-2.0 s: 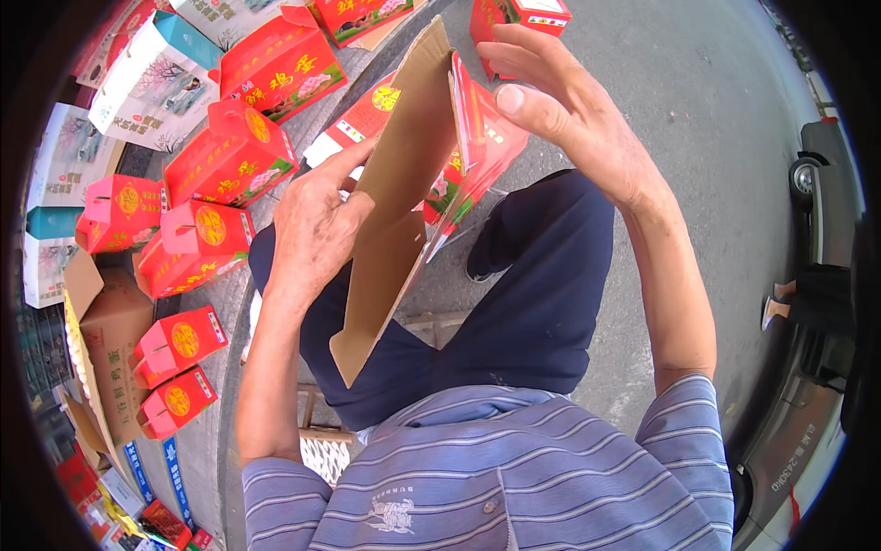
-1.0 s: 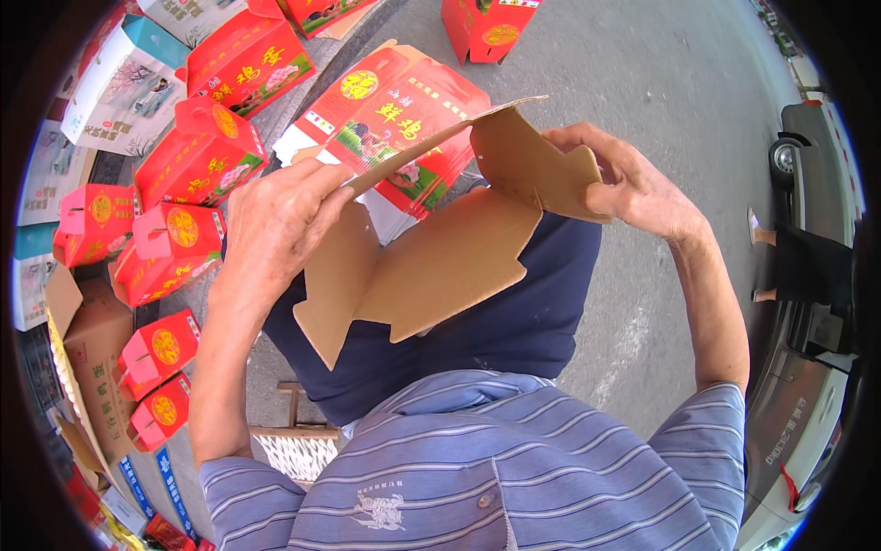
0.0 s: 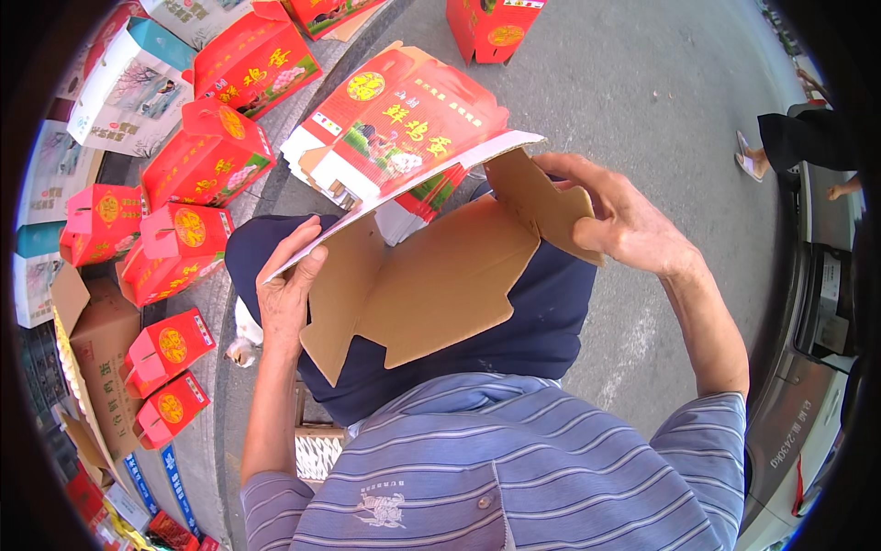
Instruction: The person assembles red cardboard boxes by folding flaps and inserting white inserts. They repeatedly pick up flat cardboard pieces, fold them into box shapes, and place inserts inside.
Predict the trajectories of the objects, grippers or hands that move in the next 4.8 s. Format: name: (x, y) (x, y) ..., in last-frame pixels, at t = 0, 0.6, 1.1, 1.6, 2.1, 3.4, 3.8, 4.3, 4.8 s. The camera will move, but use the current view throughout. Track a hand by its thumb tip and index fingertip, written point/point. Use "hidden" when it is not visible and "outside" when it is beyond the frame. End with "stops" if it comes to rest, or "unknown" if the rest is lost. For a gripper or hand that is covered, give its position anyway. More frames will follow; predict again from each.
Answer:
red cardboard egg box: (429, 255) (437, 188) (424, 162) (398, 150) (393, 102) (289, 70) (293, 169) (338, 168) (454, 141)
left hand: (320, 249)/(316, 229) (292, 193)/(285, 170) (320, 245)/(321, 212) (393, 274)/(386, 259) (412, 265)/(416, 257) (89, 178)/(157, 125) (223, 152)/(230, 139) (308, 163)/(305, 130) (366, 203)/(357, 190)
right hand: (587, 231)/(540, 163) (609, 245)/(577, 142) (599, 179)/(553, 172) (505, 122)/(497, 138) (556, 48)/(550, 60) (507, 156)/(511, 127) (408, 240)/(386, 206) (368, 221)/(369, 162) (564, 111)/(552, 94)

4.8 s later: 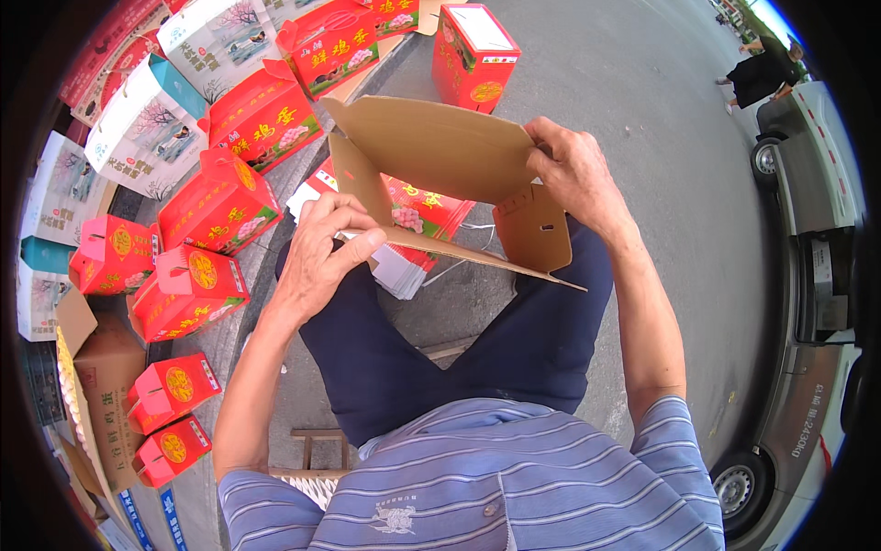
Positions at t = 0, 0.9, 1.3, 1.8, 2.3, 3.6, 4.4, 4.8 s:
red cardboard egg box: (447, 186) (576, 209) (565, 225) (557, 223) (549, 219) (538, 231) (552, 231) (550, 230)
left hand: (377, 240)/(367, 232) (486, 254)/(485, 242) (487, 257)/(488, 247) (487, 218)/(483, 187) (483, 216)/(479, 183) (485, 235)/(498, 221) (485, 276)/(490, 252) (483, 252)/(501, 215)
right hand: (536, 153)/(525, 140) (640, 188)/(641, 185) (620, 216)/(620, 216) (607, 206)/(605, 211) (607, 199)/(604, 201) (542, 175)/(550, 170) (607, 209)/(615, 206) (605, 256)/(607, 249)

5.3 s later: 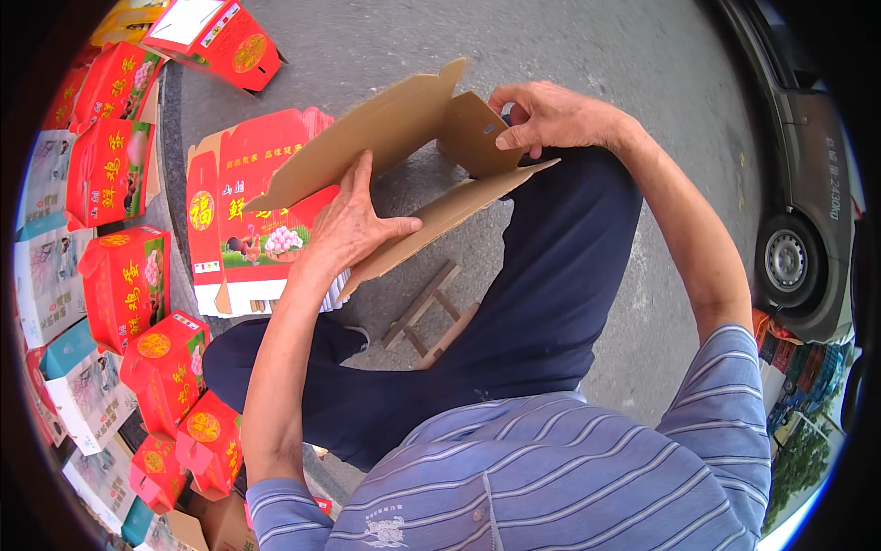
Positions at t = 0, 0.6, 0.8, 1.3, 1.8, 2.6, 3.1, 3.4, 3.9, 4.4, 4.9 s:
red cardboard egg box: (406, 165) (406, 174) (403, 172) (386, 169) (391, 158) (387, 161) (387, 158) (386, 161) (382, 173) (395, 182) (389, 179)
left hand: (417, 229)/(361, 148) (438, 217)/(395, 146) (423, 211)/(396, 152) (376, 274)/(380, 233) (349, 217)/(356, 212) (330, 213)/(318, 191) (324, 195)/(307, 191) (331, 200)/(295, 195) (328, 199)/(283, 196) (335, 194)/(295, 182) (332, 193)/(292, 190)
right hand: (498, 145)/(498, 117) (470, 186)/(479, 160) (470, 181)/(466, 166) (456, 161)/(452, 160) (458, 137)/(457, 135) (450, 126)/(453, 138) (443, 103)/(456, 97) (443, 117)/(449, 87) (437, 103)/(425, 90) (456, 129)/(426, 114) (455, 111)/(425, 103)

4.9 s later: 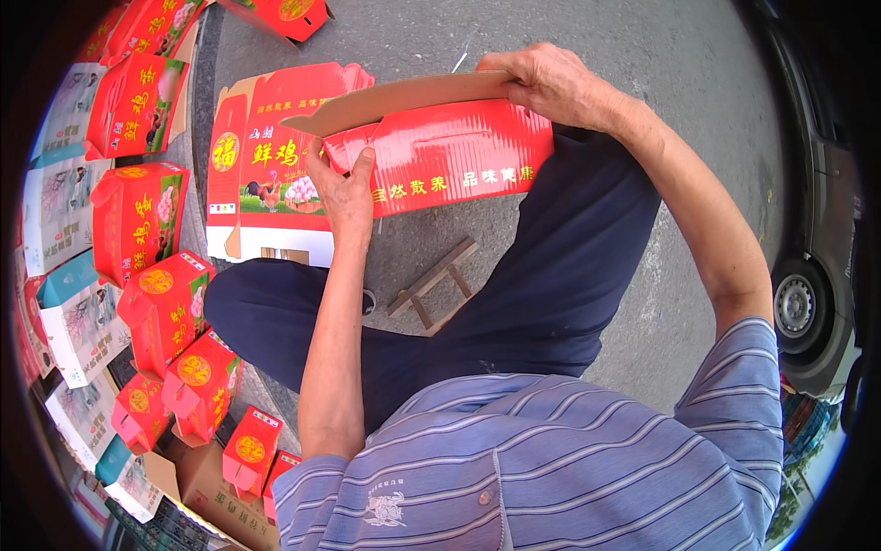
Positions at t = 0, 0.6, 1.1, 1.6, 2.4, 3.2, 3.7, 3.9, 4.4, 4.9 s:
left hand: (365, 148)/(323, 140) (365, 148)/(337, 139) (446, 179)/(435, 133) (446, 181)/(433, 130) (432, 208)/(429, 139) (433, 209)/(430, 139) (433, 207)/(427, 139) (421, 191)/(391, 136) (346, 158)/(324, 136) (357, 176)/(334, 152)
right hand: (505, 85)/(476, 72) (500, 80)/(472, 67) (490, 80)/(463, 62) (489, 80)/(470, 59) (488, 161)/(481, 147) (471, 157)/(468, 126) (478, 156)/(467, 128) (478, 153)/(465, 126) (500, 148)/(509, 106) (508, 122)/(534, 101)

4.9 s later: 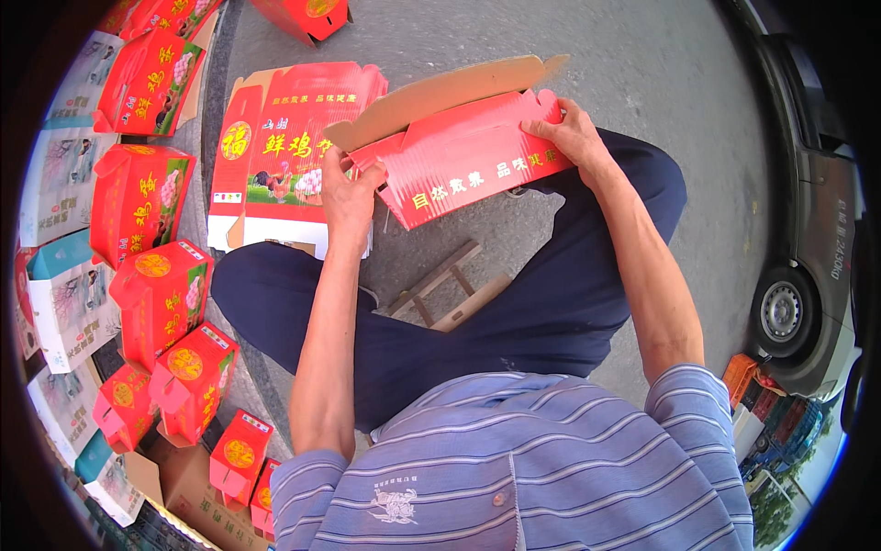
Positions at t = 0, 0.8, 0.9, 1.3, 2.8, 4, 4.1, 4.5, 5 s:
red cardboard egg box: (452, 142) (435, 115) (427, 109) (424, 108) (438, 104) (422, 113) (424, 113) stops
left hand: (380, 163)/(357, 140) (374, 162)/(344, 162) (373, 163)/(340, 163) (374, 164)/(352, 156) (397, 153)/(401, 114) (381, 152)/(387, 140) (383, 152)/(390, 140) (381, 155)/(387, 146) (386, 148)/(391, 136)
right hand: (522, 124)/(544, 107) (449, 125)/(431, 106) (426, 119)/(403, 102) (404, 121)/(385, 107) (449, 102)/(483, 84) (440, 151)/(452, 121) (444, 154)/(456, 123) (466, 161)/(475, 136) (482, 168)/(490, 146)

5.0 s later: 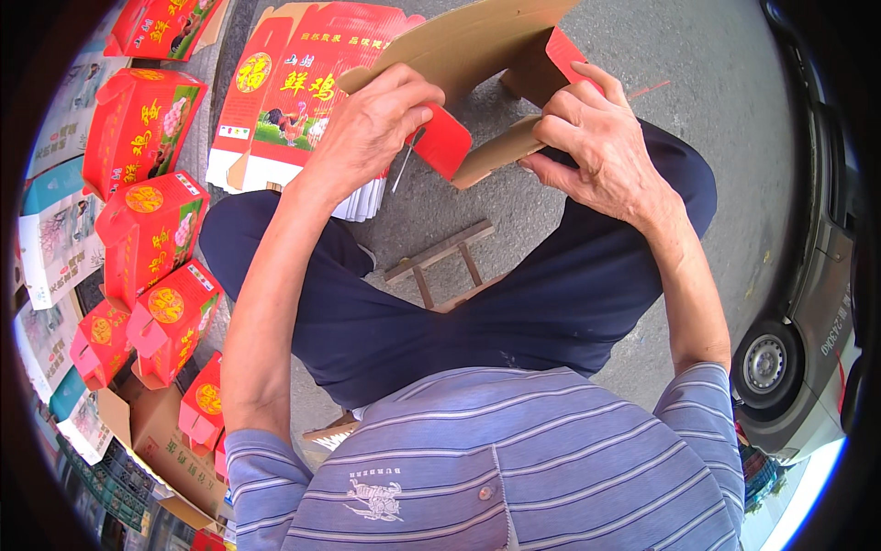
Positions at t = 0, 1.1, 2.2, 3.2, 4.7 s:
red cardboard egg box: (485, 85) (479, 85) (487, 100) (485, 86) (444, 62)
left hand: (425, 111)/(432, 99) (379, 116)/(396, 104) (395, 131)/(363, 110) (380, 143)/(369, 128) (314, 34)/(326, 16)
right hand: (530, 160)/(547, 139) (457, 98)/(450, 53) (558, 155)/(540, 135) (545, 120)/(536, 86) (644, 52)/(631, 51)

